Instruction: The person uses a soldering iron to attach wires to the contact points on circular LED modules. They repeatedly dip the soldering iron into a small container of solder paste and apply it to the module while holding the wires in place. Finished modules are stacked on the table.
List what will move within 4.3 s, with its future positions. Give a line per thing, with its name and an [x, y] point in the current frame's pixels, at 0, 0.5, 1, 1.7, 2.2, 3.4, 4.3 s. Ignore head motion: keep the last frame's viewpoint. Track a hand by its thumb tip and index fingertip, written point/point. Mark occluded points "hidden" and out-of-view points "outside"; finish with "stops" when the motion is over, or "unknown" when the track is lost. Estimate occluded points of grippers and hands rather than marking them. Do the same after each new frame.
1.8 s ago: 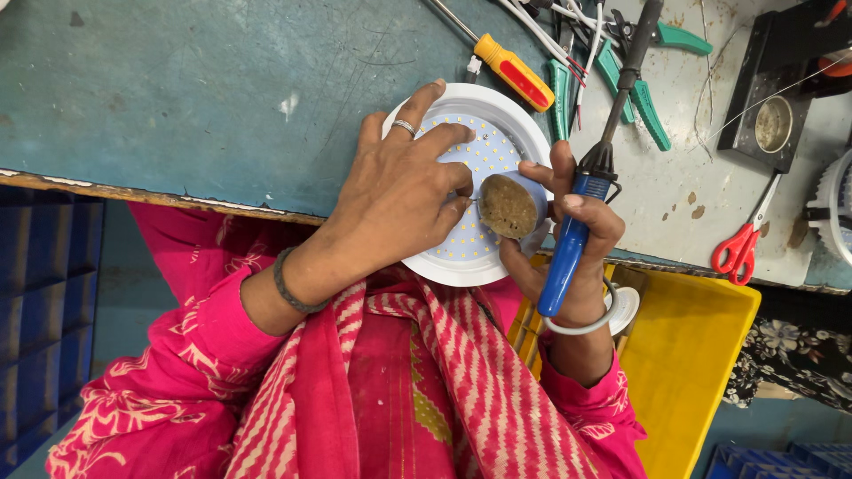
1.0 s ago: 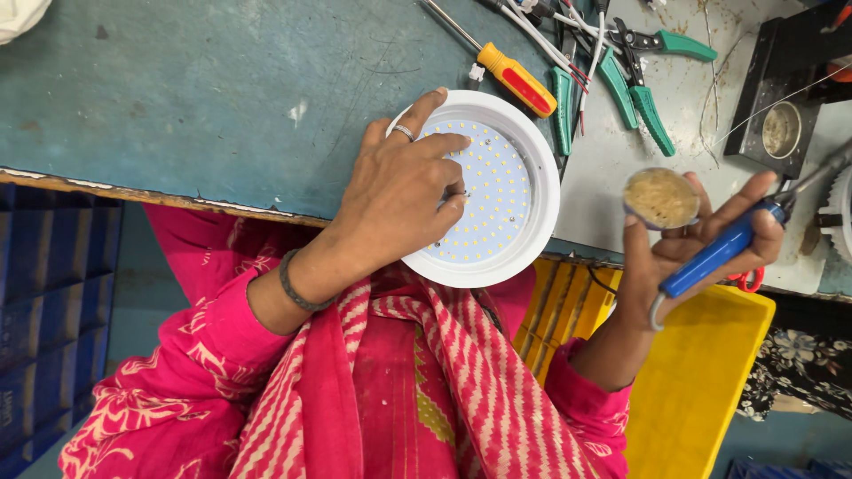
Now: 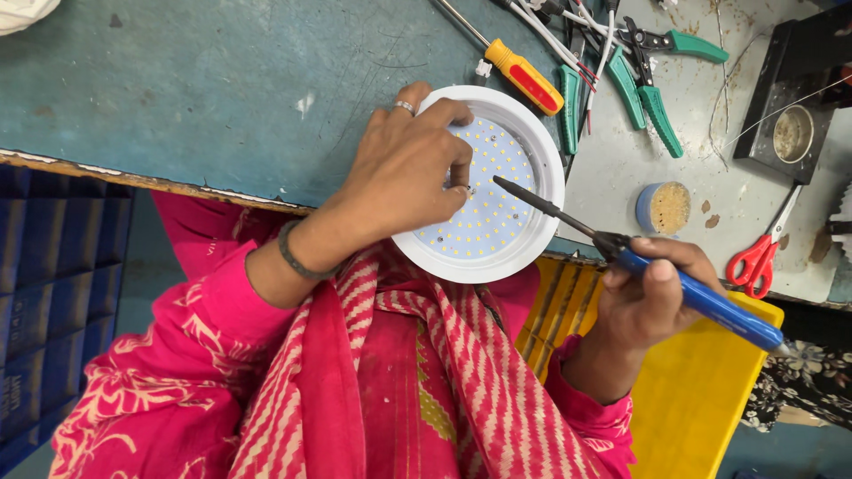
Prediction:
blue soldering iron: [626, 253] [614, 250] [608, 249] [631, 252] [604, 245] [823, 229] [826, 214]
right hand: [669, 267]/[655, 253] [649, 257]/[640, 246] [642, 255]/[633, 245] [670, 255]/[647, 251] [636, 246]/[620, 243] outside/[842, 224] outside/[843, 209]

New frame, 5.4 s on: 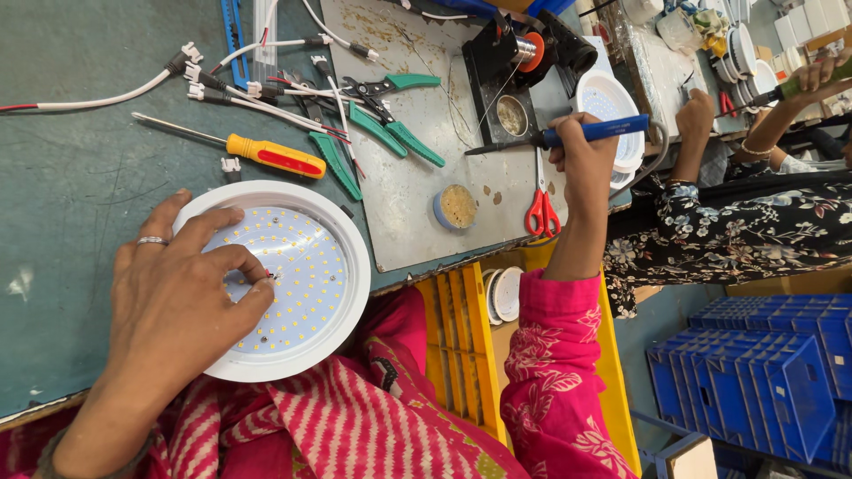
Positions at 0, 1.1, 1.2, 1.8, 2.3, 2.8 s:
blue soldering iron: [552, 137] [558, 160] [560, 160] [557, 200] [443, 239] [429, 253]
left hand: [262, 291]/[256, 277] [264, 290]/[257, 277] [263, 289]/[256, 276] [274, 290]/[263, 284] [263, 299]/[259, 297] [264, 295]/[259, 293]
right hand: [564, 122]/[555, 128] [578, 147]/[566, 150] [580, 148]/[568, 151] [578, 185]/[561, 195] [472, 223]/[463, 228] [453, 237]/[445, 235]

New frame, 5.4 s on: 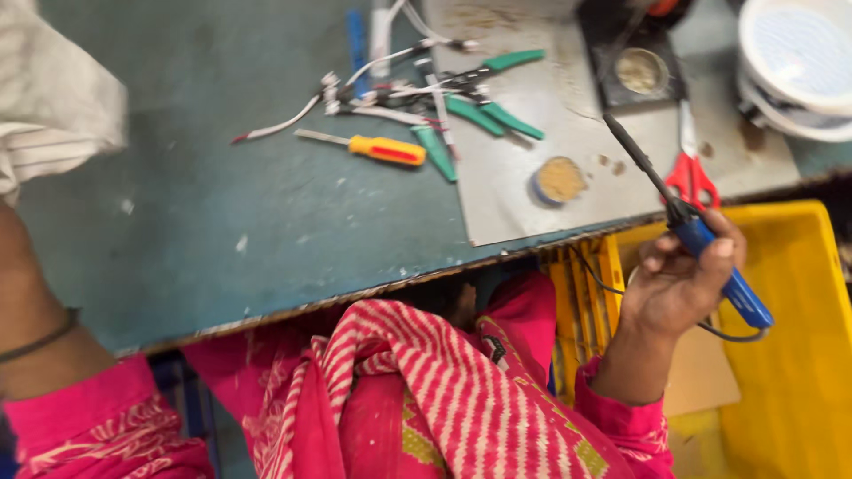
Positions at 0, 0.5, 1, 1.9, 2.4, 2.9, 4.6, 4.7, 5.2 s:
blue soldering iron: [687, 226] outside hidden hidden [775, 5] stops
stack of white LED modules: [684, 278] [684, 278] [684, 278] [705, 292] [695, 312] [701, 291] [113, 101] [124, 72] outside
stack of white LED modules: [799, 60] [799, 60] [799, 60] [799, 60] [799, 60] [799, 60] [799, 60] [799, 60] [845, 5]
right hand: [733, 250]/[712, 224] [849, 23]/[821, 34] [681, 98]/[662, 110] [708, 303]/[675, 310] [679, 316]/[674, 312] [685, 303]/[685, 294] [765, 167]/[749, 121] outside outside

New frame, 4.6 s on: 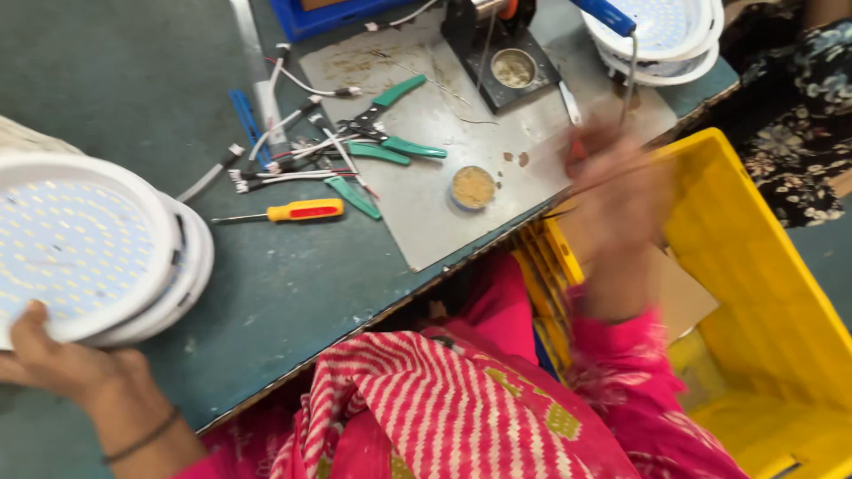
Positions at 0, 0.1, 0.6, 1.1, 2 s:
stack of white LED modules: [87, 250] [91, 222] [21, 163] stops
stack of white LED modules: [655, 32] [655, 32] outside [717, 126] [151, 301]
left hand: [39, 308]/[17, 286] [36, 275]/[39, 252] [72, 294]/outside [144, 337]/[76, 340] [246, 320]/[193, 287]
right hand: [631, 143]/[606, 111] [808, 49]/[832, 22] outside [625, 116]/[619, 99] [235, 282]/[234, 242]

